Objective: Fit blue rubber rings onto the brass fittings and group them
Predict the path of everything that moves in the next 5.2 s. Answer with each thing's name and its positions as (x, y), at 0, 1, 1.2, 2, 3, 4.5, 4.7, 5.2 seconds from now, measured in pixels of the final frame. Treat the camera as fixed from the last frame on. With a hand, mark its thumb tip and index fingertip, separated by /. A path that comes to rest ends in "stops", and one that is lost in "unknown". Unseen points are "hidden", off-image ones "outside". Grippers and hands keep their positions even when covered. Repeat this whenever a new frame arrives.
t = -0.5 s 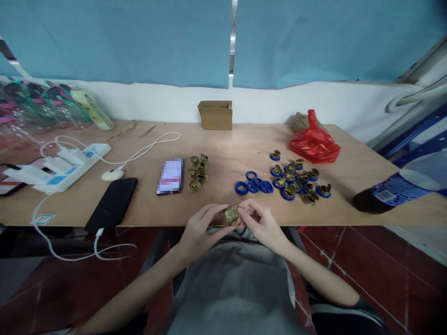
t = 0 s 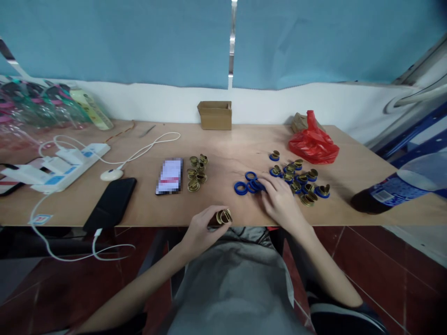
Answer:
blue rubber ring: (258, 194) (239, 212) (229, 218) (230, 214) (229, 217) (231, 217) (230, 216) (231, 212)
left hand: (227, 222)/(228, 212) (234, 229)/(234, 215) (233, 229)/(233, 215) (229, 219)/(230, 203) (225, 221)/(229, 205) (226, 216)/(230, 205) stops
right hand: (263, 192)/(256, 182) (238, 223)/(242, 210) (231, 230)/(233, 217) (232, 223)/(228, 210) (226, 229)/(229, 213) (237, 219)/(225, 209) (237, 217)/(225, 209) (237, 214)/(229, 205)

